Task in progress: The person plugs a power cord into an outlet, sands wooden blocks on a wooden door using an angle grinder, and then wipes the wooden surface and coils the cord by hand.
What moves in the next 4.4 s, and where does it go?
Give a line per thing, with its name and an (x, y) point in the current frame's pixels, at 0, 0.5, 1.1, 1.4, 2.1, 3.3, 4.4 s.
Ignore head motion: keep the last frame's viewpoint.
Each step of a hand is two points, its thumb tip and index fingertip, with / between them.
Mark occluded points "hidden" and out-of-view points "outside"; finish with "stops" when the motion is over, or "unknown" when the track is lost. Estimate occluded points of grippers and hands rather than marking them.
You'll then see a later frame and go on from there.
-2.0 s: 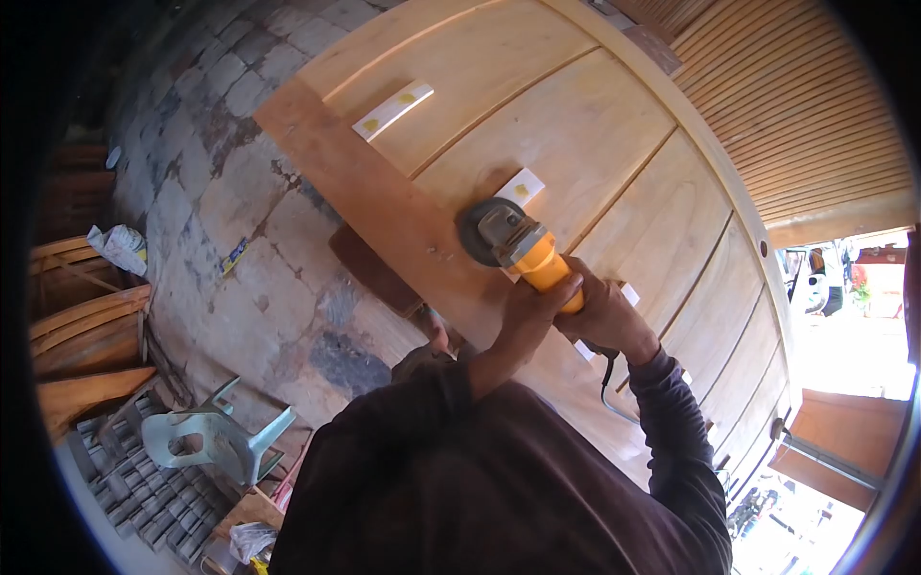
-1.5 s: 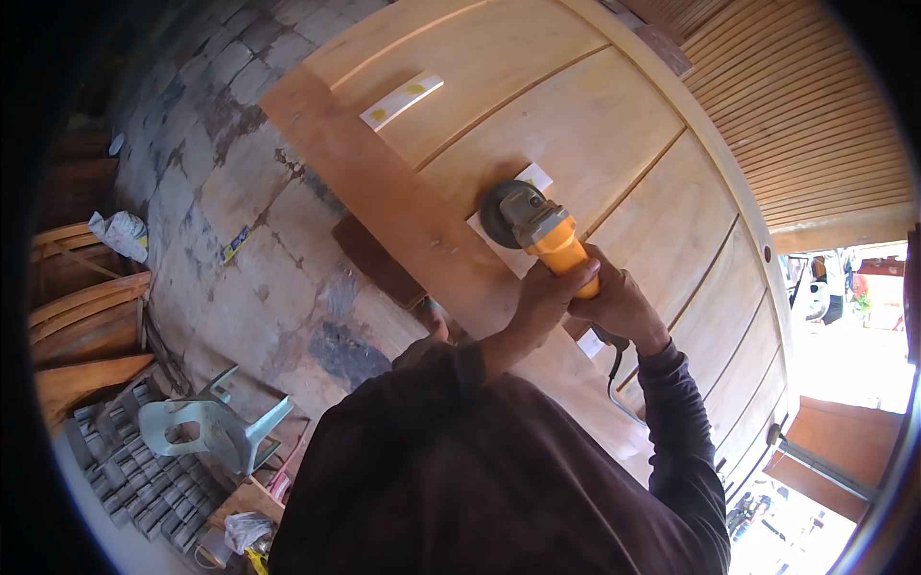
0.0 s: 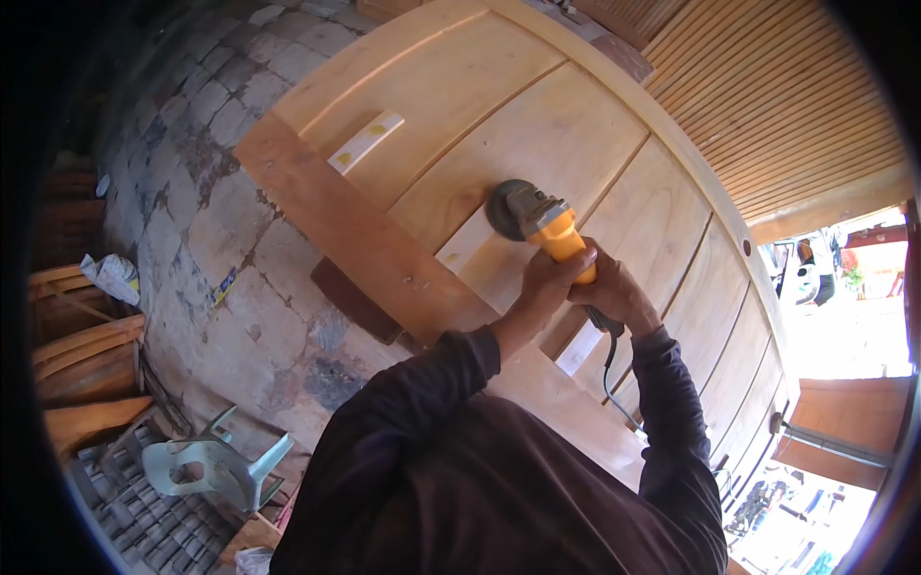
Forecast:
yellow corded angle grinder: (545, 227) (499, 265) (543, 220) (545, 221) (540, 216) (539, 200) (542, 221)
left hand: (588, 252)/(581, 247) (551, 286)/(546, 274) (585, 244)/(579, 239) (587, 242)/(579, 238) (581, 237)/(574, 234) (579, 220)/(571, 221) (584, 243)/(576, 242)
right hand: (569, 288)/(569, 244) (538, 324)/(533, 270) (564, 282)/(566, 238) (568, 281)/(568, 239) (561, 279)/(561, 237) (557, 263)/(559, 218) (565, 286)/(565, 241)

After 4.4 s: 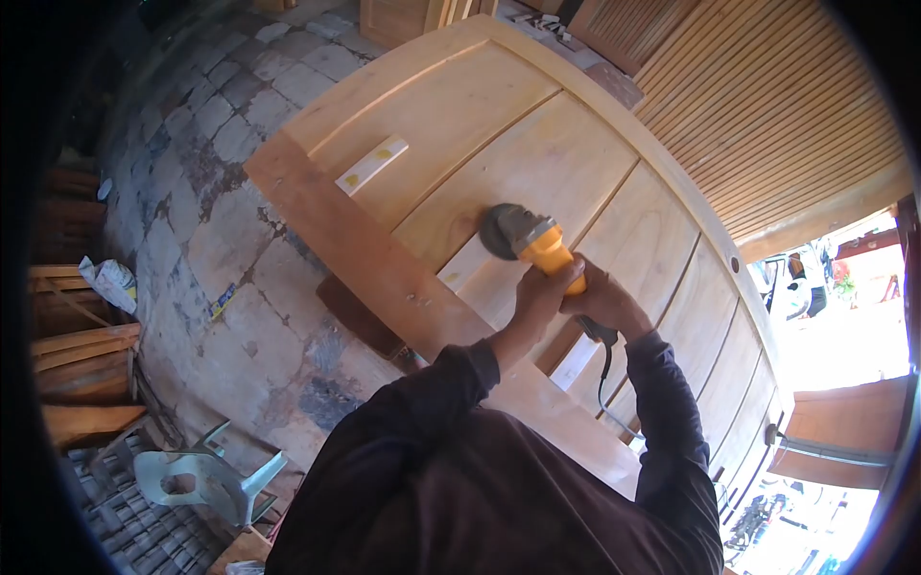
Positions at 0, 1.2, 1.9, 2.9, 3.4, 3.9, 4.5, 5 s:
yellow corded angle grinder: (537, 243) (496, 271) (502, 279) (503, 271) (552, 248) (531, 299) (492, 309) (504, 294)
left hand: (576, 262)/(568, 262) (544, 292)/(539, 285) (545, 301)/(539, 290) (548, 288)/(543, 281) (588, 271)/(577, 271) (572, 338)/(561, 319) (527, 345)/(523, 324) (544, 315)/(540, 302)
right hand: (558, 303)/(558, 262) (530, 333)/(526, 282) (535, 340)/(531, 289) (535, 327)/(531, 278) (563, 311)/(567, 268) (539, 374)/(554, 319) (503, 377)/(516, 325) (529, 351)/(528, 304)

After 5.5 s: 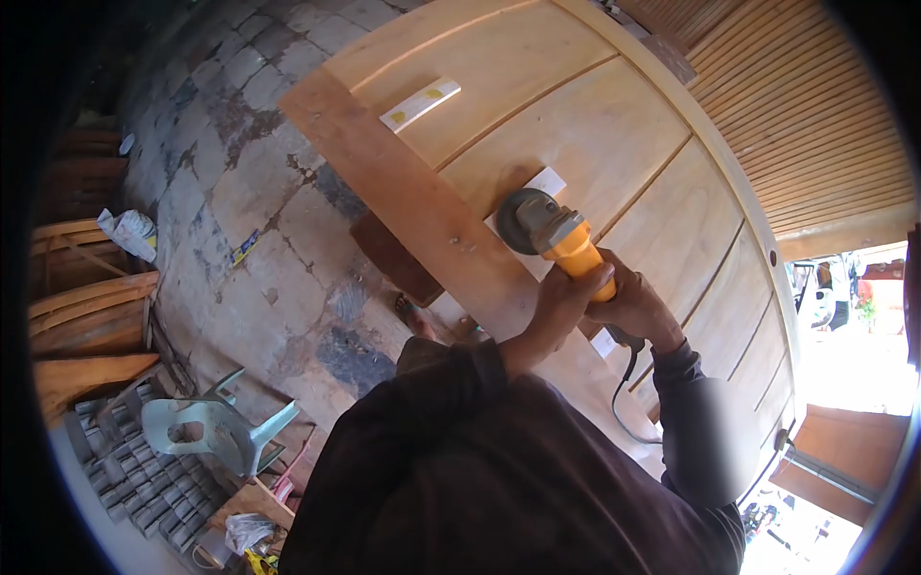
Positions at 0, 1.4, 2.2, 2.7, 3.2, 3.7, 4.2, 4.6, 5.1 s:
yellow corded angle grinder: (561, 239) (565, 241) (618, 321) (541, 278) (562, 245) (586, 228) (550, 248) (587, 214) (573, 231)
left hand: (606, 266)/(597, 258) (609, 270)/(603, 261) (644, 371)/(625, 347) (574, 323)/(567, 294) (595, 281)/(588, 267) (621, 263)/(612, 257) (590, 282)/(585, 275) (621, 246)/(614, 240) (610, 265)/(598, 253)
right hand: (586, 307)/(586, 255) (587, 306)/(593, 255) (604, 388)/(625, 342) (539, 356)/(566, 299) (565, 314)/(585, 264) (591, 295)/(606, 247) (568, 315)/(579, 264) (594, 277)/(609, 234) (581, 299)/(597, 246)

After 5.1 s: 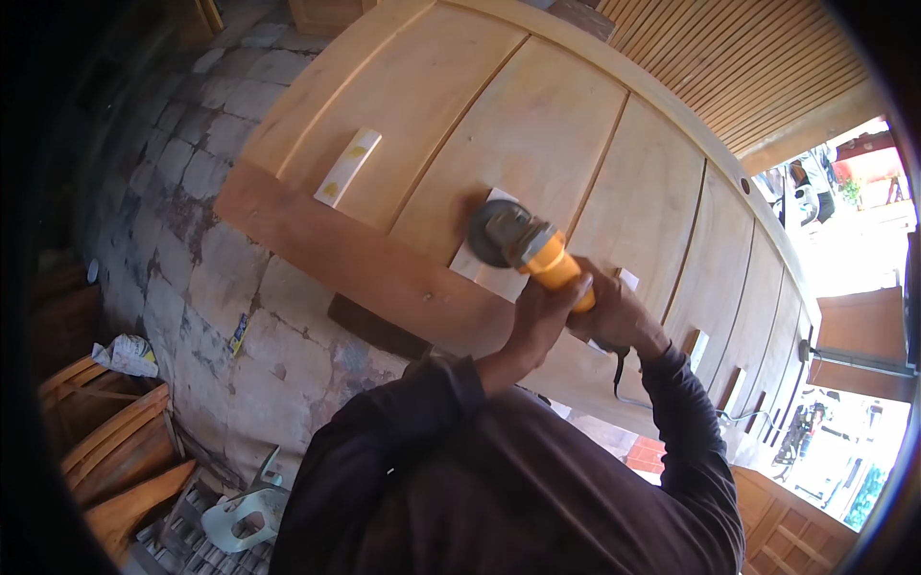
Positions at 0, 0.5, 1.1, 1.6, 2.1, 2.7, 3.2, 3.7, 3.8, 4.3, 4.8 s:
yellow corded angle grinder: (537, 252) (537, 241) (534, 261) (573, 206) (547, 289) (530, 258) (545, 213) (521, 239) (541, 223) (541, 237) (388, 217)
left hand: (583, 277)/(569, 262) (580, 265)/(571, 252) (582, 279)/(571, 270) (611, 234)/(596, 232) (589, 338)/(577, 304) (569, 288)/(562, 272) (588, 236)/(577, 233) (567, 266)/(560, 259) (582, 249)/(576, 245) (581, 270)/(566, 257) (435, 233)/(437, 221)
right hand: (565, 316)/(565, 259) (565, 305)/(567, 251) (568, 321)/(565, 266) (581, 273)/(588, 222) (559, 366)/(578, 301) (550, 325)/(557, 270) (563, 278)/(566, 226) (553, 305)/(553, 250) (562, 290)/(567, 237) (552, 307)/(562, 249) (425, 282)/(418, 220)

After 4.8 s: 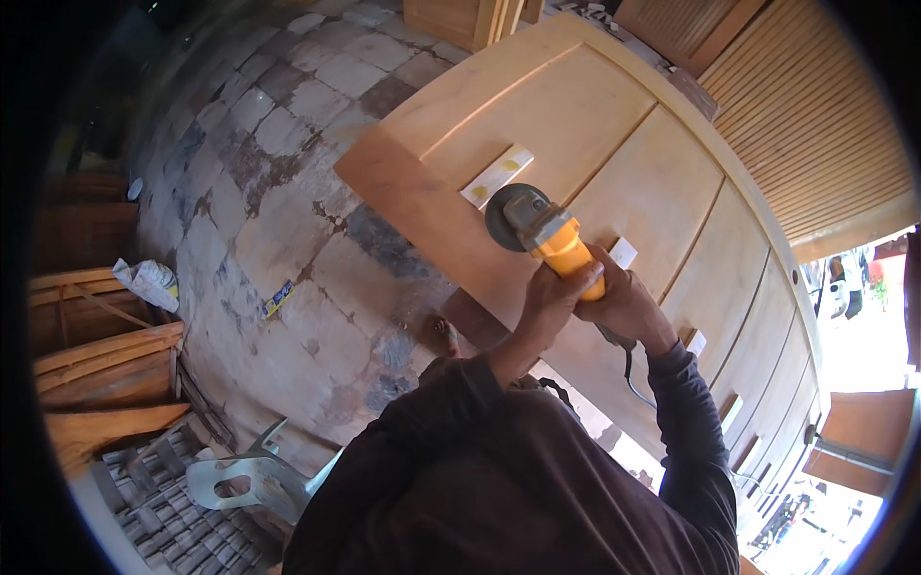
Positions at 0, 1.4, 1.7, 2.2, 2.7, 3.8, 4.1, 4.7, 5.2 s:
yellow corded angle grinder: (551, 239) (507, 203) (516, 180) (518, 201) (548, 181) (556, 150) (531, 172) (549, 148) (554, 144)
left hand: (595, 266)/(586, 254) (551, 215)/(546, 211) (555, 197)/(551, 201) (561, 218)/(559, 215) (588, 197)/(585, 197) (591, 165)/(589, 173) (570, 185)/(567, 188) (586, 163)/(581, 172) (589, 160)/(582, 169)
right hand: (576, 305)/(579, 250) (540, 259)/(536, 211) (538, 238)/(540, 194) (549, 258)/(547, 211) (570, 237)/(572, 196) (573, 205)/(574, 171) (556, 226)/(555, 184) (568, 203)/(569, 171) (570, 200)/(569, 165)

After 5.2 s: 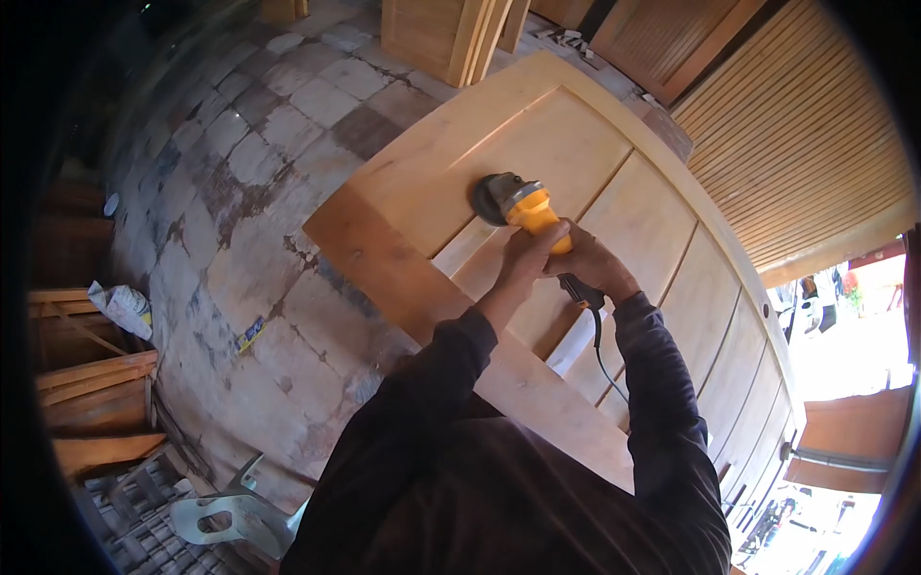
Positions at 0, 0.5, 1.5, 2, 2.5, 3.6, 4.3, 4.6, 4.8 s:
yellow corded angle grinder: (527, 208) (492, 244) (532, 227) (514, 243) (579, 246) (724, 384) (707, 452) (705, 457) (720, 468)
left hand: (561, 226)/(554, 231) (531, 257)/(528, 257) (567, 245)/(561, 248) (553, 261)/(547, 261) (611, 284)/(602, 272) (668, 468)/(693, 442) (661, 480)/(664, 455) (698, 480)/(693, 466) (714, 495)/(712, 464)
right hand: (541, 270)/(541, 230) (521, 304)/(518, 255) (544, 287)/(549, 250) (534, 304)/(537, 262) (578, 319)/(586, 274) (700, 414)/(703, 391) (678, 478)/(686, 452) (674, 495)/(705, 457) (688, 508)/(717, 466)

